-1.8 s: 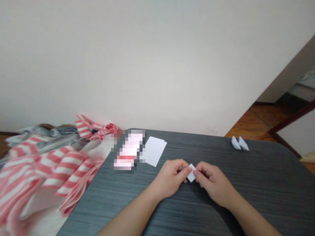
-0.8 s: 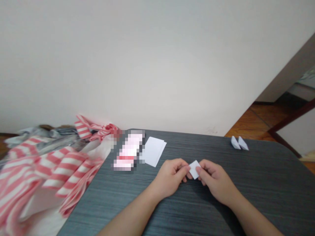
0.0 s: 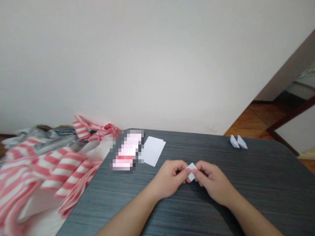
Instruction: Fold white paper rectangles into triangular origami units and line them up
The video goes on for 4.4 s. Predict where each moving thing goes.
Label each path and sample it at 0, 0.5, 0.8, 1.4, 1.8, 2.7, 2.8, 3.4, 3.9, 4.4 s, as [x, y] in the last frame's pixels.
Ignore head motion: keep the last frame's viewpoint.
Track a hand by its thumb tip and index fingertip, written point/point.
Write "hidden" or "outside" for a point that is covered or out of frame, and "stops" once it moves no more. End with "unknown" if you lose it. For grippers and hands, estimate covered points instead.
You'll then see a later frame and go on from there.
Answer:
left hand: [192, 170]/[192, 180] [189, 168]/[189, 180] [190, 171]/[189, 181] [189, 165]/[188, 173] [187, 164]/[186, 172] [186, 163]/[185, 171] [186, 162]/[186, 170] [188, 165]/[186, 176] [189, 166]/[190, 175] [190, 171]/[189, 180]
right hand: [193, 171]/[196, 181] [194, 170]/[196, 179] [192, 171]/[195, 181] [197, 167]/[199, 176] [196, 166]/[199, 174] [198, 166]/[200, 175] [198, 166]/[200, 175] [197, 171]/[189, 166] [197, 168]/[194, 171] [194, 170]/[191, 165]

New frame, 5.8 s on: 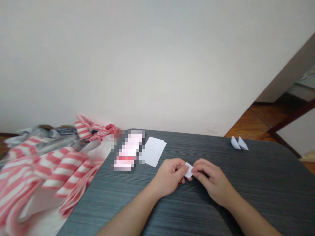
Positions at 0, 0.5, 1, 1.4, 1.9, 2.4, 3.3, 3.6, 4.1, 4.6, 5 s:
folded white origami paper: [188, 170] [189, 169] [190, 168] [190, 169] [190, 169] [190, 168] [189, 169] [189, 168] [188, 168] [192, 165] [192, 165]
left hand: [191, 167]/[190, 176] [195, 178]/[192, 174] [191, 169]/[193, 179] [191, 169]/[192, 180] [190, 169]/[192, 179] [191, 167]/[191, 179] [191, 169]/[190, 180] [192, 171]/[191, 179] [190, 172]/[189, 183] [190, 168]/[189, 177] [190, 167]/[189, 176]
right hand: [194, 171]/[192, 178] [195, 169]/[195, 174] [195, 170]/[194, 174] [194, 171]/[192, 172] [195, 170]/[194, 178] [196, 169]/[194, 179] [193, 171]/[195, 180] [194, 171]/[195, 180] [193, 170]/[194, 178] [198, 166]/[199, 175] [198, 166]/[199, 174]

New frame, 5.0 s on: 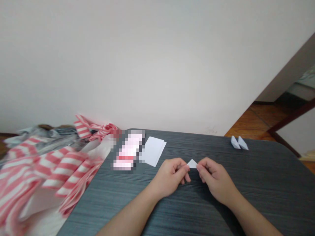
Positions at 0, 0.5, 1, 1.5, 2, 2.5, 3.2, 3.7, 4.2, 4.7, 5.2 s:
folded white origami paper: [192, 165] [193, 164] [193, 163] [192, 165] [190, 170] [188, 172] [190, 173] stops
left hand: [190, 167]/[189, 175] [188, 166]/[187, 173] [188, 165]/[187, 171] [190, 167]/[189, 171] [190, 168]/[188, 177] [190, 166]/[187, 174] [190, 168]/[188, 177] [190, 169]/[189, 178] [191, 168]/[190, 179] [191, 170]/[193, 178] [191, 169]/[195, 177]
right hand: [198, 166]/[199, 174] [199, 166]/[201, 174] [199, 165]/[201, 174] [198, 167]/[200, 176] [193, 171]/[195, 180] [194, 172]/[196, 181] [197, 167]/[199, 177] [197, 168]/[199, 178] [193, 171]/[190, 166] [192, 172]/[188, 169] [192, 172]/[186, 168]

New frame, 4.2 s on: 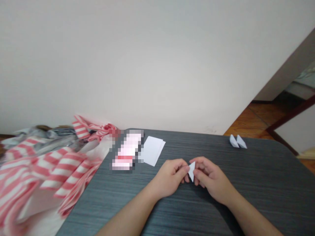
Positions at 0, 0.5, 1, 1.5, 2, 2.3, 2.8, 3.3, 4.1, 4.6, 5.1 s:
left hand: [190, 167]/[189, 179] [191, 169]/[192, 178] [191, 168]/[194, 177] [189, 165]/[192, 165] [189, 165]/[190, 163] [190, 167]/[191, 170] [190, 167]/[189, 176] [190, 169]/[188, 178] [190, 169]/[189, 177] [191, 169]/[191, 175] [189, 170]/[189, 177]
right hand: [192, 171]/[190, 166] [191, 172]/[187, 168] [191, 171]/[185, 167] [195, 167]/[187, 163] [196, 168]/[191, 169] [193, 170]/[191, 167] [191, 170]/[189, 166] [192, 173]/[195, 181] [192, 173]/[194, 182] [191, 175]/[194, 185] [192, 172]/[193, 180]

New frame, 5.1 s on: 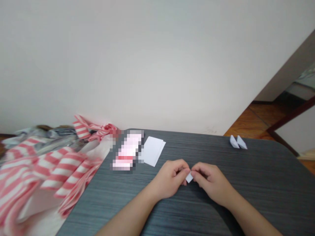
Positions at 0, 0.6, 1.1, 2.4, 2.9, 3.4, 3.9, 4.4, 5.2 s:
folded white origami paper: [190, 177] [190, 178] [190, 179] [190, 164] [191, 167] stops
left hand: [189, 170]/[189, 178] [189, 170]/[190, 179] [189, 169]/[189, 180] [183, 157]/[183, 159] [188, 164]/[188, 170] [190, 167]/[189, 175] [191, 170]/[191, 175] stops
right hand: [192, 173]/[193, 181] [192, 173]/[192, 181] [191, 173]/[192, 183] [199, 164]/[198, 168] [198, 167]/[196, 171] [191, 173]/[191, 177] [193, 171]/[194, 178] stops

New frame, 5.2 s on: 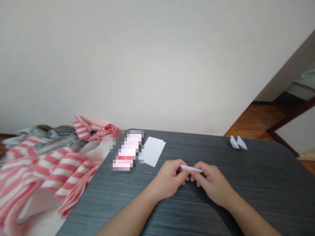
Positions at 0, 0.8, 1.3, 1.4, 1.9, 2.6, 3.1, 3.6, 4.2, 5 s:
left hand: [191, 171]/[191, 177] [191, 171]/[190, 177] [189, 166]/[188, 177] [188, 165]/[188, 177] [187, 163]/[186, 171] [188, 163]/[186, 170] [190, 166]/[188, 172] [191, 170]/[189, 177] [188, 166]/[188, 169] [188, 166]/[189, 171]
right hand: [192, 172]/[192, 180] [193, 171]/[193, 178] [195, 169]/[195, 175] [197, 166]/[197, 173] [198, 165]/[199, 175] [196, 168]/[197, 177] [194, 170]/[194, 177] [193, 171]/[192, 178] [194, 169]/[192, 173] [194, 169]/[193, 175]

